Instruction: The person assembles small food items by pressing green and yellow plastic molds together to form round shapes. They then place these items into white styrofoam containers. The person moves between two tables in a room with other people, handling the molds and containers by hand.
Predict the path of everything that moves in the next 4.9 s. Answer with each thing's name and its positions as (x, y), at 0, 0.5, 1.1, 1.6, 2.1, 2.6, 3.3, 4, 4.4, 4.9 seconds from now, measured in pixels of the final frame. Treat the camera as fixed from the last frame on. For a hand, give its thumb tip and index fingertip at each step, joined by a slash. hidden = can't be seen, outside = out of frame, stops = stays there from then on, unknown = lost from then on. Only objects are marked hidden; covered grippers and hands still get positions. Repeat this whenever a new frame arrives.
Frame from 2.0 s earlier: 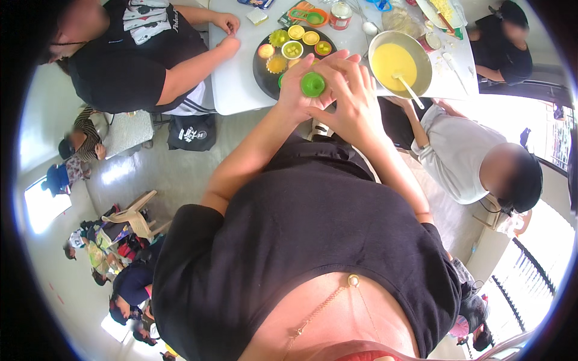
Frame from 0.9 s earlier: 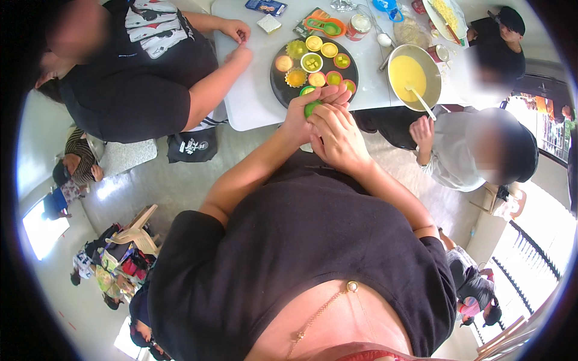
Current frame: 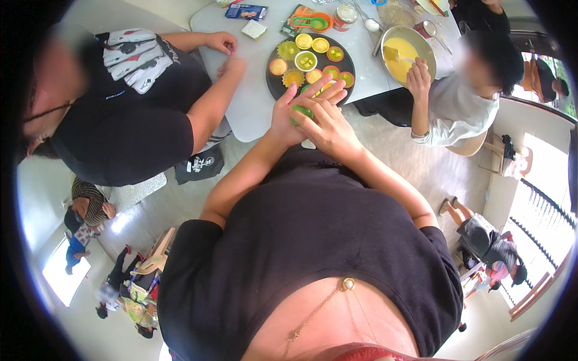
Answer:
small green plastic cup mold: (301, 115) (321, 106) (330, 103) (310, 125) (284, 134) (304, 117) (277, 134) (349, 151) (368, 130) (381, 144)
left hand: (294, 81)/(332, 76) (298, 82)/(341, 85) (332, 87)/(348, 79) (312, 99)/(336, 98) (290, 116)/(300, 112) (296, 89)/(326, 90) (269, 98)/(317, 97) (334, 102)/(388, 113) (327, 113)/(337, 109) (339, 101)/(367, 99)
right hand: (305, 127)/(297, 114) (314, 138)/(314, 127) (333, 112)/(326, 91) (323, 137)/(324, 126) (317, 112)/(317, 102) (307, 126)/(299, 105) (282, 144)/(272, 121) (344, 163)/(353, 138) (365, 136)/(362, 124) (369, 153)/(384, 127)

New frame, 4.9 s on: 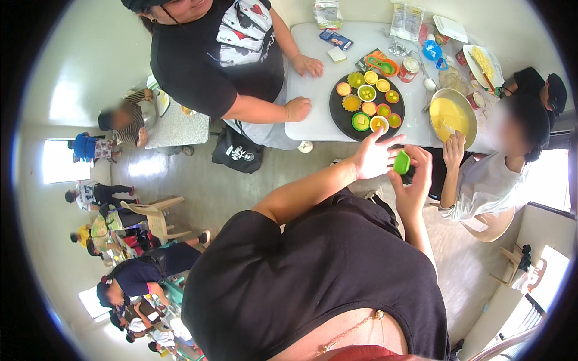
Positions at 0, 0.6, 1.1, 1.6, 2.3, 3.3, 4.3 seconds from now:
small green plastic cup mold: (402, 162) (415, 187) (397, 169) (395, 170) (395, 167) (406, 168) (405, 164)
left hand: (381, 125)/(405, 137) (392, 123)/(430, 145) (398, 132)/(434, 153) (397, 134)/(432, 154) (399, 134)/(427, 154) (356, 142)/(360, 127) (398, 153)/(412, 156)
right hand: (389, 168)/(409, 146) (393, 186)/(412, 173) (391, 176)/(396, 158) (390, 177)/(395, 160) (390, 171)/(398, 154) (400, 167)/(405, 161) (398, 170)/(409, 154)

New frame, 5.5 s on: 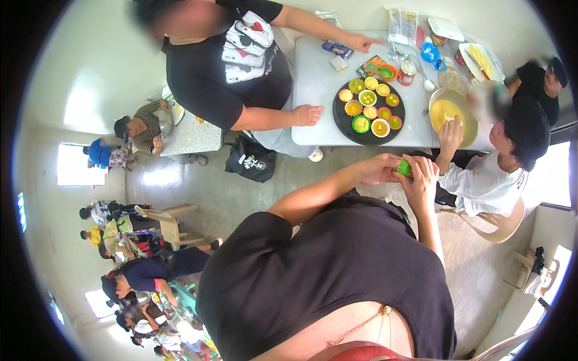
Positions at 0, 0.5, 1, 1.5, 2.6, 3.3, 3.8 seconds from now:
small green plastic cup mold: (404, 167) (397, 170) (397, 165) (398, 164) (408, 157) (398, 154) (373, 133)
left hand: (398, 160)/(409, 164) (394, 164)/(406, 164) (392, 159)/(406, 162) (394, 155)/(410, 160) (395, 150)/(414, 144) (387, 146)/(406, 148) (365, 123)/(388, 126)
right hand: (399, 174)/(407, 156) (392, 183)/(402, 159) (393, 175)/(400, 155) (395, 170)/(398, 152) (403, 171)/(406, 143) (394, 166)/(398, 145) (375, 143)/(375, 120)

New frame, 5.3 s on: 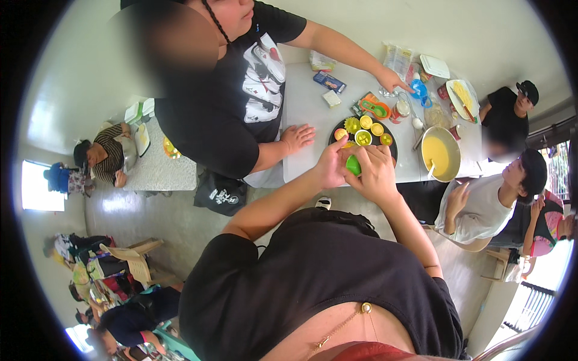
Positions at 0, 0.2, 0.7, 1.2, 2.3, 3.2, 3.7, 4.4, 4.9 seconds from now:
small green plastic cup mold: (353, 165) (348, 163) (355, 171) (365, 186) (353, 164) (338, 162) (347, 163) (344, 164) (359, 163)
left hand: (344, 135)/(367, 146) (344, 135)/(364, 149) (357, 144)/(377, 164) (349, 137)/(381, 148) (346, 135)/(374, 145) (330, 134)/(361, 143) (333, 137)/(358, 153) (347, 134)/(380, 147) (358, 134)/(386, 148)
right hand: (342, 168)/(352, 153) (342, 165)/(354, 155) (349, 173)/(363, 165) (348, 180)/(361, 165) (348, 160)/(356, 154) (327, 165)/(336, 151) (338, 171)/(343, 155) (347, 174)/(346, 156) (358, 172)/(363, 152)

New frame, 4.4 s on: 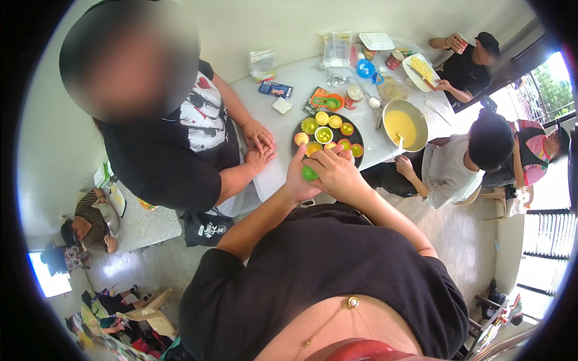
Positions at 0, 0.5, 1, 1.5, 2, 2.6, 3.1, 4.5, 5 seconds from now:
small green plastic cup mold: (310, 171) (325, 164) (319, 168) (345, 183) (376, 203) (386, 203) (388, 196) (391, 160) (362, 147)
left hand: (303, 141)/(340, 144) (315, 136)/(347, 142) (315, 143)/(343, 148) (345, 159)/(372, 160) (381, 176)/(405, 180) (390, 177)/(413, 176) (394, 172)/(415, 168) (385, 160)/(388, 150) (365, 140)/(373, 139)
right hand: (316, 180)/(309, 162) (326, 173)/(325, 153) (322, 177)/(323, 160) (349, 193)/(348, 172) (375, 209)/(379, 191) (386, 212)/(390, 193) (385, 204)/(389, 184) (384, 176)/(392, 149) (372, 153)/(376, 135)

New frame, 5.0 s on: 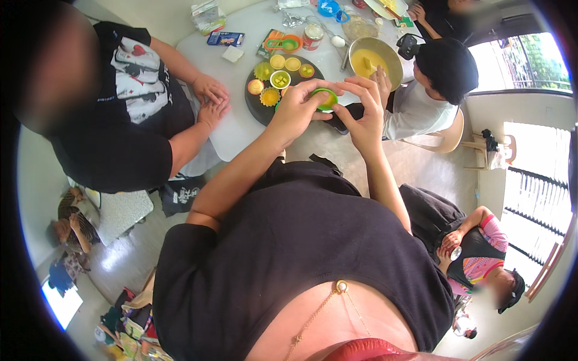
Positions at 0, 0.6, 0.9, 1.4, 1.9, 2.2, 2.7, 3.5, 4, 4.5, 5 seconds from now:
small green plastic cup mold: (323, 99) (320, 94) (319, 94) (315, 114) (291, 66) hidden hidden hidden hidden hidden hidden
left hand: (328, 92)/(338, 90) (319, 87)/(329, 85) (319, 87)/(329, 86) (319, 122)/(315, 105) (264, 142)/(254, 143) (321, 184)/(310, 186) (357, 242)/(352, 238) (474, 239)/(470, 242) (495, 225)/(490, 228) (490, 226)/(480, 221) (475, 235)/(469, 225)
right hand: (336, 107)/(342, 86) (333, 98)/(338, 83) (332, 99)/(337, 82) (319, 103)/(306, 105) (302, 87)/(291, 71) (314, 165)/(298, 168) (346, 230)/(345, 230) (477, 245)/(472, 239) (502, 217)/(498, 214) (502, 209)/(495, 212) (499, 217)/(490, 222)

